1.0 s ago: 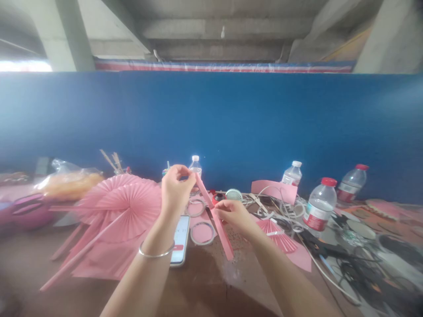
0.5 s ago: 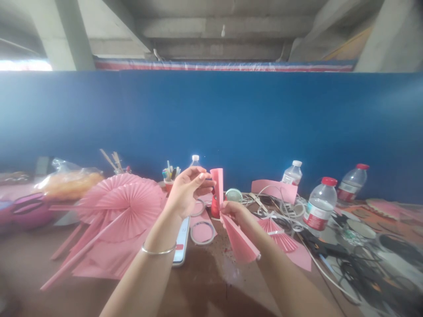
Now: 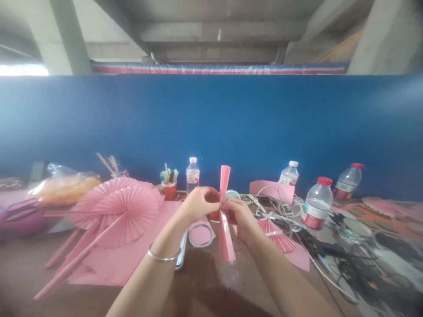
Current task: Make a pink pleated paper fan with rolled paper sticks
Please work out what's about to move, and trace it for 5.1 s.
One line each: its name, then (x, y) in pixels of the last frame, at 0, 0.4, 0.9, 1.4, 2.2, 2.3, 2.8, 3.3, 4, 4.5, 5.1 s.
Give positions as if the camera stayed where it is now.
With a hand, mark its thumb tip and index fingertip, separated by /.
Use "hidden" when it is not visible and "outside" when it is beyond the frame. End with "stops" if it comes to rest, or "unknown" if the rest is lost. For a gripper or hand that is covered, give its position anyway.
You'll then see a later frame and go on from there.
pink pleated paper fan section: (223, 211) (206, 191) (198, 186) (197, 186) (197, 185) (197, 185) (197, 185) (198, 184) (199, 183) (194, 178) (183, 175)
left hand: (218, 205)/(221, 201) (204, 190)/(204, 187) (197, 185)/(196, 182) (197, 185)/(196, 182) (197, 185)/(196, 183) (198, 185)/(196, 182) (197, 184)/(196, 183) (198, 185)/(197, 183) (199, 184)/(198, 183) (197, 181)/(196, 177) (185, 175)/(182, 176)
right hand: (224, 209)/(231, 212) (224, 196)/(218, 199) (217, 230)/(212, 219) (213, 227)/(212, 220) (213, 222)/(210, 222) (214, 219)/(210, 222) (216, 224)/(211, 223) (221, 219)/(211, 223) (216, 218)/(215, 219) (215, 210)/(215, 200) (224, 200)/(224, 197)

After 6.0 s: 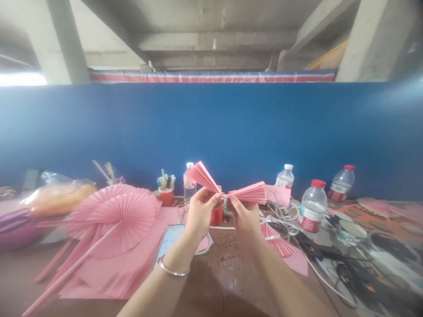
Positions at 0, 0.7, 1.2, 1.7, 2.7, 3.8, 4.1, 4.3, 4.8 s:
pink pleated paper fan section: (225, 194) (226, 189) (225, 183) (225, 181) (224, 181) (236, 190) (240, 194) stops
left hand: (222, 194)/(220, 190) (223, 199)/(217, 194) (224, 199)/(223, 197) (223, 200)/(222, 197) (224, 201)/(223, 200) (219, 207)/(219, 219) (221, 207)/(219, 220) (219, 211)/(223, 219) (224, 205)/(230, 208)
right hand: (233, 195)/(230, 194) (227, 199)/(229, 196) (229, 199)/(230, 196) (227, 200)/(229, 198) (226, 201)/(228, 197) (225, 205)/(223, 202) (225, 206)/(224, 200) (237, 197)/(238, 194) (242, 195)/(241, 191)

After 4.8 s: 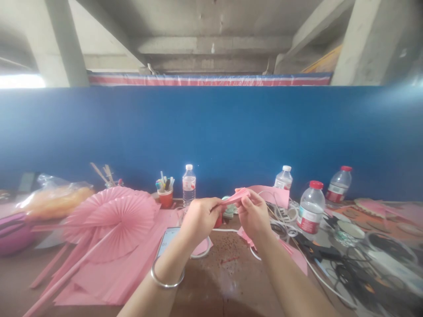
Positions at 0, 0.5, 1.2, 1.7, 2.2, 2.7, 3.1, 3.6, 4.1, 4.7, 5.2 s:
pink pleated paper fan section: (237, 196) (222, 203) (218, 199) (212, 185) (212, 184) (210, 183) (195, 190) (186, 220) (169, 225) (163, 236) (214, 263)
pink pleated paper fan section: (246, 236) (246, 236) (267, 244) (275, 263) (267, 252) (253, 199) (247, 186) (219, 204) (217, 207) (223, 212) (258, 219)
left hand: (223, 207)/(230, 209) (228, 214)/(229, 212) (215, 201)/(210, 194) (211, 194)/(207, 188) (208, 192)/(203, 187) (207, 191)/(202, 186) (211, 200)/(209, 200) (205, 220)/(202, 217) (203, 222)/(202, 222) (209, 225)/(205, 223) (231, 260)/(228, 238)
right hand: (241, 196)/(240, 192) (253, 190)/(240, 188) (266, 231)/(260, 228) (267, 230)/(261, 228) (266, 234)/(262, 235) (262, 197)/(263, 189) (243, 194)/(246, 197) (216, 217)/(217, 217) (214, 221)/(216, 218) (213, 223)/(213, 220) (245, 224)/(242, 233)

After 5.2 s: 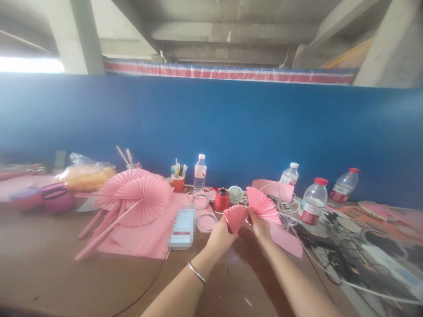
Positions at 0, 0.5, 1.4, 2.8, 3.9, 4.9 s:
pink pleated paper fan section: (235, 217) (239, 243) stops
pink pleated paper fan section: (262, 205) (249, 213) (250, 219) stops
roll of double-sided tape: (206, 223) (211, 222) (232, 206) (226, 221) (219, 214) (223, 223)
strip of white tape: hidden hidden hidden (240, 202) (222, 207) (258, 196)
left hand: (236, 236)/(234, 219) (213, 228)/(213, 225) (230, 219)/(233, 217) (225, 215)/(227, 225) (219, 211)/(220, 215) (224, 223)/(223, 221)
right hand: (250, 209)/(246, 217) (256, 212)/(254, 209) (238, 217)/(237, 204) (257, 184)/(258, 185) (226, 209)/(221, 211) (268, 211)/(253, 192)

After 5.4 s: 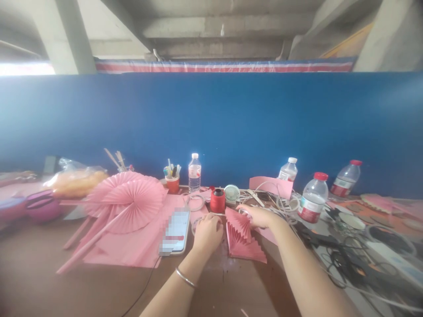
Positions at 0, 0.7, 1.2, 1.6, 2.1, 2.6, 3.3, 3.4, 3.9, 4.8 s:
pink pleated paper fan section: (239, 224) (223, 201) (218, 211) (218, 207) (214, 209) (216, 212) stops
strip of white tape: (243, 212) (234, 198) (229, 198) (240, 193) hidden hidden hidden hidden hidden hidden
left hand: (218, 225)/(221, 226) (218, 210)/(213, 203) (212, 209)/(208, 207) (211, 210)/(207, 209) (213, 209)/(214, 209) (214, 212)/(216, 210) stops
right hand: (254, 228)/(238, 210) (235, 209)/(229, 197) (231, 209)/(223, 195) (237, 199)/(233, 190) (217, 212)/(215, 213) (220, 213)/(218, 215) (222, 211)/(217, 213) (221, 210)/(216, 212) (222, 211)/(217, 203) (222, 212)/(217, 204)

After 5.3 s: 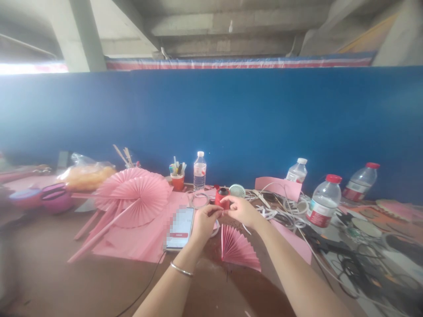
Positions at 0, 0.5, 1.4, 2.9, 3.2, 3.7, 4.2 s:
pink pleated paper fan section: (223, 210) (224, 209) (229, 207) (226, 201) (223, 205) (221, 208) (219, 204)
strip of white tape: hidden (225, 207) (229, 205) (226, 199) (225, 203) (222, 207) (218, 203)
left hand: (221, 212)/(223, 211) (220, 210)/(219, 209) (216, 210)/(216, 208) (216, 205)/(215, 199) (223, 212)/(216, 198) (221, 209)/(220, 206) (219, 206)/(218, 201)
right hand: (226, 213)/(222, 206) (233, 211)/(228, 205) (247, 199)/(246, 204) (241, 198)/(243, 205) (236, 202)/(241, 210) (231, 209)/(239, 212) (223, 206)/(223, 204)

